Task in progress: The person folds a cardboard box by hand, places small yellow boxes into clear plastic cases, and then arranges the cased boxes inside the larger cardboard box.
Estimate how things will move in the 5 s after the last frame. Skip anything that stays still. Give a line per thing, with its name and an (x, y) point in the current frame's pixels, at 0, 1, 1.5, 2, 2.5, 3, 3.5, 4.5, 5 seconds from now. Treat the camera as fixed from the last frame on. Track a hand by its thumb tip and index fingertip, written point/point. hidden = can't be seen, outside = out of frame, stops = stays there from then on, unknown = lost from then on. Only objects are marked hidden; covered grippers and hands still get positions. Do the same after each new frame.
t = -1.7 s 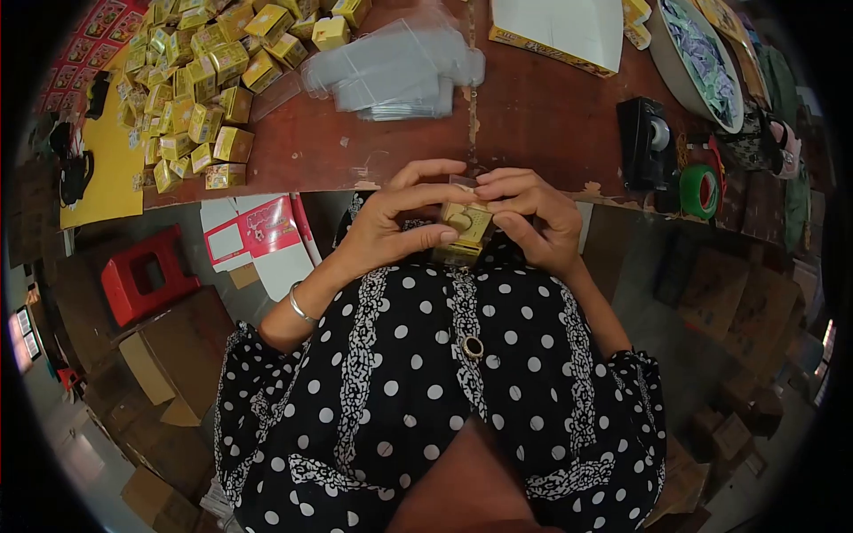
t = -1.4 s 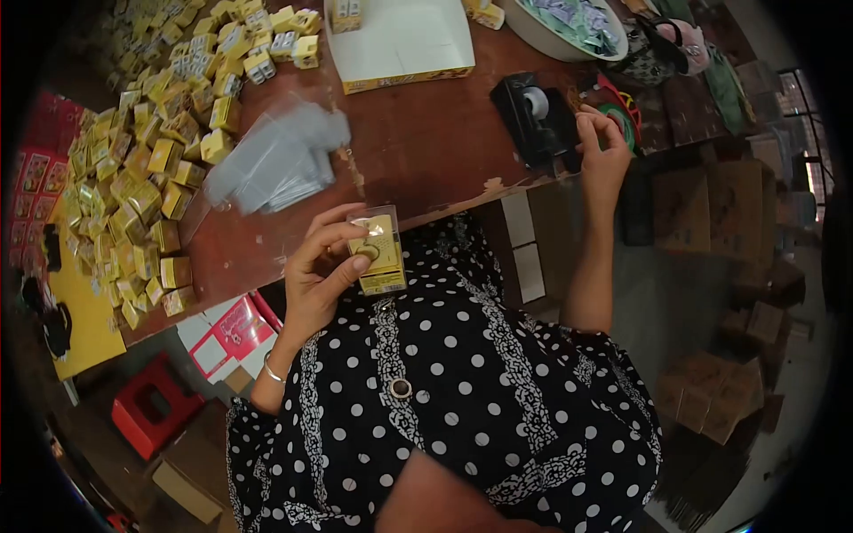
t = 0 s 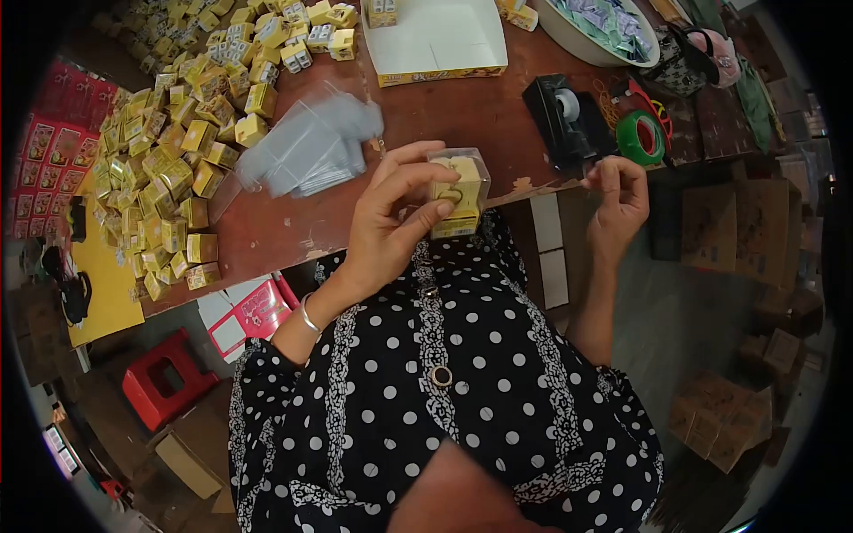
clear plastic case with yellow box and toy inside: (456, 193) (449, 184) (467, 178) (476, 216) (479, 214) (482, 200) (464, 175) (469, 193) (461, 179)
left hand: (448, 208)/(454, 178) (446, 206)/(446, 180) (448, 199)/(420, 136) (464, 242)/(469, 195) (467, 240)/(468, 193) (475, 228)/(467, 173) (453, 203)/(445, 153) (471, 216)/(448, 166) (447, 211)/(446, 167)
right hand: (604, 165)/(602, 163) (472, 179)/(479, 156) (478, 214)/(487, 138) (596, 139)/(599, 136) (600, 141)/(593, 144) (595, 161)/(591, 161) (510, 197)/(504, 190) (485, 183)/(493, 169) (543, 139)/(483, 106)

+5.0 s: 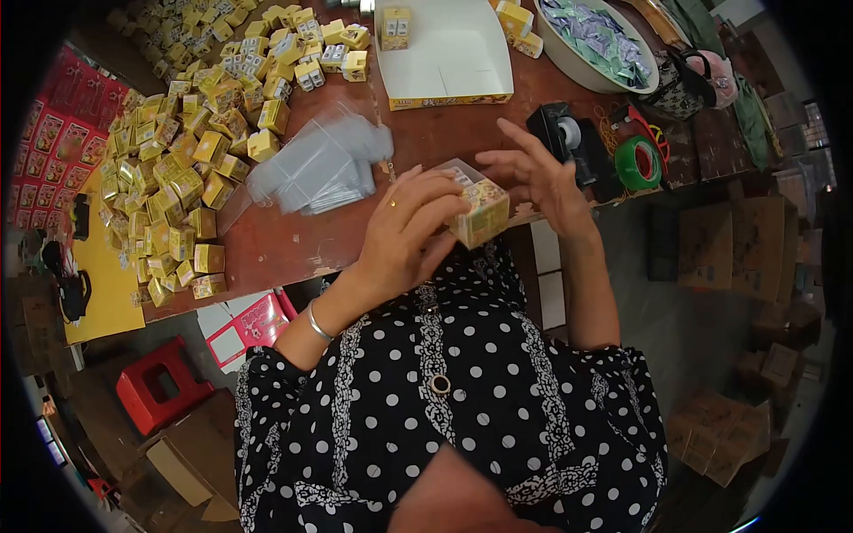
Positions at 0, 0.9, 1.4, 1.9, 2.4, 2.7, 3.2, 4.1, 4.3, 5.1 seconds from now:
clear plastic case with yellow box and toy inside: (469, 204) (431, 22) (414, 24) stops
clear plastic case: hidden (324, 138) (308, 150) (322, 158) (342, 195) (344, 211) (306, 251) (333, 229) (332, 225) (359, 216)
small yellow box: hidden hidden hidden hidden hidden hidden (263, 117) (287, 135) (299, 151) (356, 155)
left hand: (455, 234)/(457, 193) (312, 166)/(290, 127) (300, 155)/(281, 135) (319, 172)/(310, 149) (362, 230)/(327, 178) (342, 235)/(330, 202) (286, 252)/(296, 230) (319, 236)/(312, 208) (320, 229)/(311, 201) (352, 235)/(333, 198)
right hand: (547, 169)/(491, 135) (440, 27)/(436, 1) (432, 18)/outside (370, 164)/(350, 138) (382, 183)/(362, 158) (342, 116)/(342, 109) (264, 119)/(260, 98) (325, 146)/(273, 102) (331, 173)/(300, 118) (371, 185)/(390, 145)

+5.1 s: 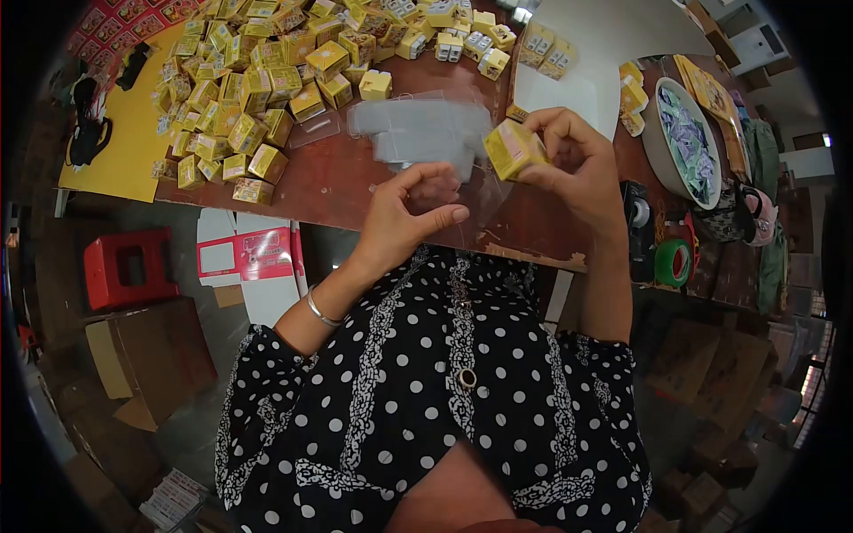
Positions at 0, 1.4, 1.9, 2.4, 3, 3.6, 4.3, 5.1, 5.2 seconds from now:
clear plastic case: (469, 200) (478, 218) (476, 230) (475, 239) (452, 213) (394, 190) (401, 165) (475, 166) (482, 167)
small yellow box: (514, 149) (479, 211) (480, 219) (482, 225) (431, 215) (387, 201) (407, 180) (470, 178) (475, 179)
yellow cube keychain toy: (376, 85) (376, 85) (376, 85) (376, 85) (376, 85) (383, 75) (465, 101) (559, 99) (532, 99)
left hand: (462, 214)/(452, 171) (474, 212)/(467, 182) (477, 223)/(471, 183) (478, 226)/(476, 194) (452, 233)/(446, 163) (394, 203)/(392, 161) (361, 188)/(424, 106) (473, 182)/(470, 120) (484, 189)/(477, 121)
right hand: (516, 182)/(546, 158) (485, 207)/(492, 179) (484, 210)/(490, 201) (494, 202)/(490, 209) (476, 212)/(467, 181) (388, 82)/(389, 60) (508, 166)/(498, 62) (550, 127)/(595, 60) (523, 128)/(558, 66)

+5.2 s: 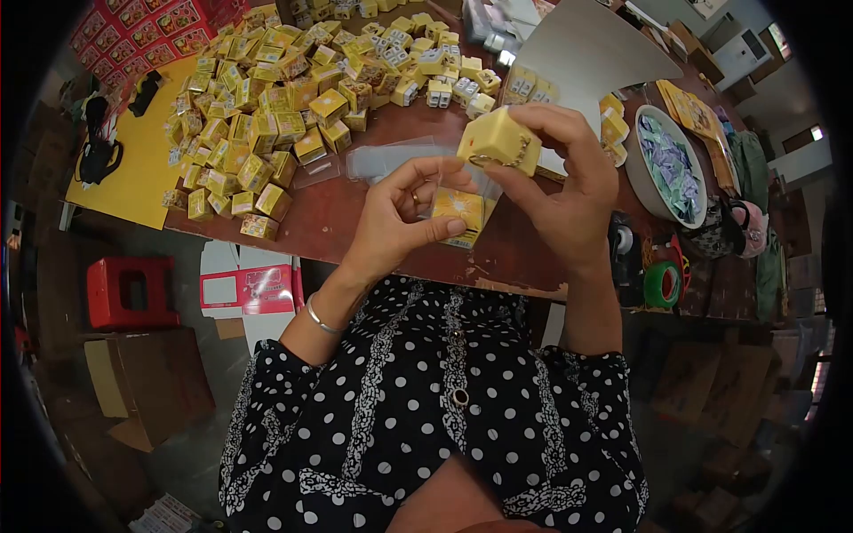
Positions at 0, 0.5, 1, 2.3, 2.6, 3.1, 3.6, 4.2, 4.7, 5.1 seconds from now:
clear plastic case: (462, 205) (467, 230) (460, 300) (464, 305) (478, 283) (495, 283) (513, 267) (536, 247) (535, 249) (536, 262)
small yellow box: (457, 216) (464, 259) (456, 319) (458, 323) (472, 304) (490, 303) (508, 288) (532, 268) (529, 277) (528, 284)
yellow cube keychain toy: (500, 144) (468, 216) (461, 292) (466, 297) (480, 275) (499, 275) (517, 262) (540, 243) (539, 244) (544, 254)
left hand: (464, 224)/(458, 165) (466, 246)/(445, 173) (452, 284)/(456, 274) (453, 305)/(463, 285) (463, 285)/(472, 265) (484, 283)/(493, 263) unknown
right hand: (492, 170)/(517, 114) (487, 227)/(499, 169) (478, 290)/(480, 274) (489, 304)/(492, 288) (646, 267)/(642, 263) (630, 274)/(624, 276) (624, 289)/(621, 288) (571, 276)/(568, 267) (546, 264)/(556, 253) (535, 271)/(552, 235)

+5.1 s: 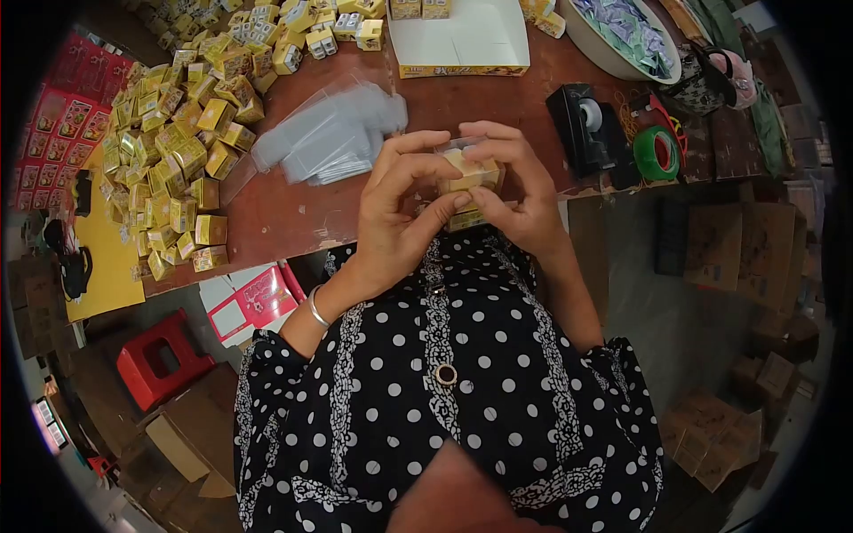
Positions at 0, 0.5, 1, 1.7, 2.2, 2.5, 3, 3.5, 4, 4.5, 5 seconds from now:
clear plastic case: (467, 183) (474, 190) (485, 207) (487, 203) (478, 180) (467, 174) (471, 179) (471, 184) (464, 162) outside outside
small yellow box: (465, 213) (489, 186) (484, 205) (484, 197) (481, 177) (476, 169) (474, 173) (481, 182) (478, 188) (479, 3) (461, 6)
yellow cube keychain toy: (469, 171) (449, 200) hidden hidden hidden hidden hidden (449, 190) (458, 152) outside outside
left hand: (460, 197)/(455, 169) (462, 227)/(460, 158) (474, 239)/(468, 180) (479, 234)/(469, 174) (472, 220)/(454, 162) (458, 203)/(444, 156) (463, 211)/(443, 162) (463, 212)/(445, 159) (451, 199)/(480, 195) (364, 153)/(369, 118) (318, 125)/(300, 96)
right hand: (472, 192)/(475, 143) (490, 215)/(506, 130) (609, 149)/(607, 154) (612, 171)/(606, 173) (621, 177)/(618, 170) (515, 198)/(507, 187) (501, 182)/(518, 154) (509, 176)/(487, 127) (474, 147)/(450, 130) (490, 6)/outside (476, 3)/outside

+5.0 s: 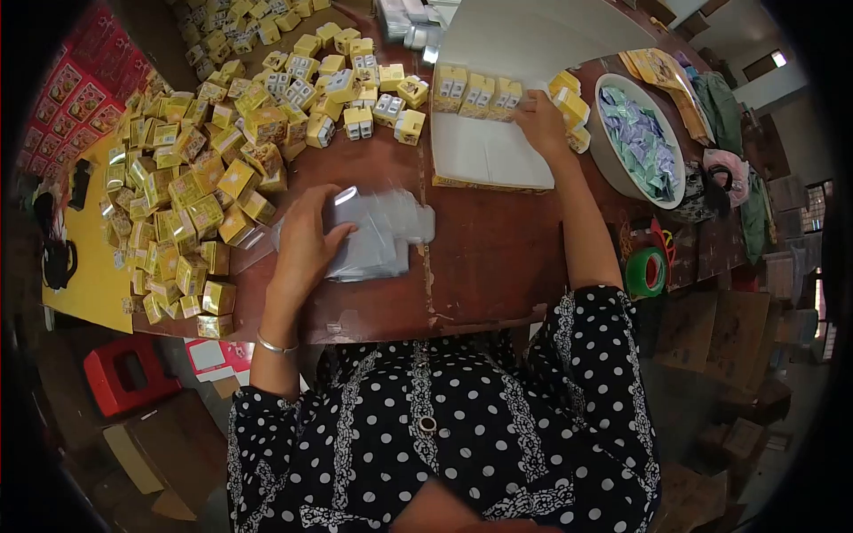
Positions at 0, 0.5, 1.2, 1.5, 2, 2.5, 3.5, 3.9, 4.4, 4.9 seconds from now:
clear plastic case: (360, 220) (383, 251) (398, 315) (370, 289) (328, 324) (310, 306) (372, 316) (399, 306) (420, 318) (407, 323)
small yellow box: hidden hidden hidden hidden (259, 127) (280, 139) (470, 272) (472, 249) (432, 286) (407, 293)
left hand: (349, 226)/(336, 191) (359, 249)/(351, 237) (402, 339)/(380, 272) (374, 331)/(350, 279) (312, 311)/(318, 290) (299, 305)/(292, 274) (370, 318)/(355, 274) (395, 322)/(378, 275) (412, 330)/(397, 279) (405, 322)/(382, 260)
right hand: (515, 110)/(529, 92) (429, 250)/(418, 225) (416, 320)/(398, 276) (417, 261)/(403, 238) (283, 141)/(250, 110) (283, 152)/(269, 108) (488, 289)/(499, 242) (479, 274)/(488, 227) (451, 300)/(433, 271) (430, 303)/(432, 252)

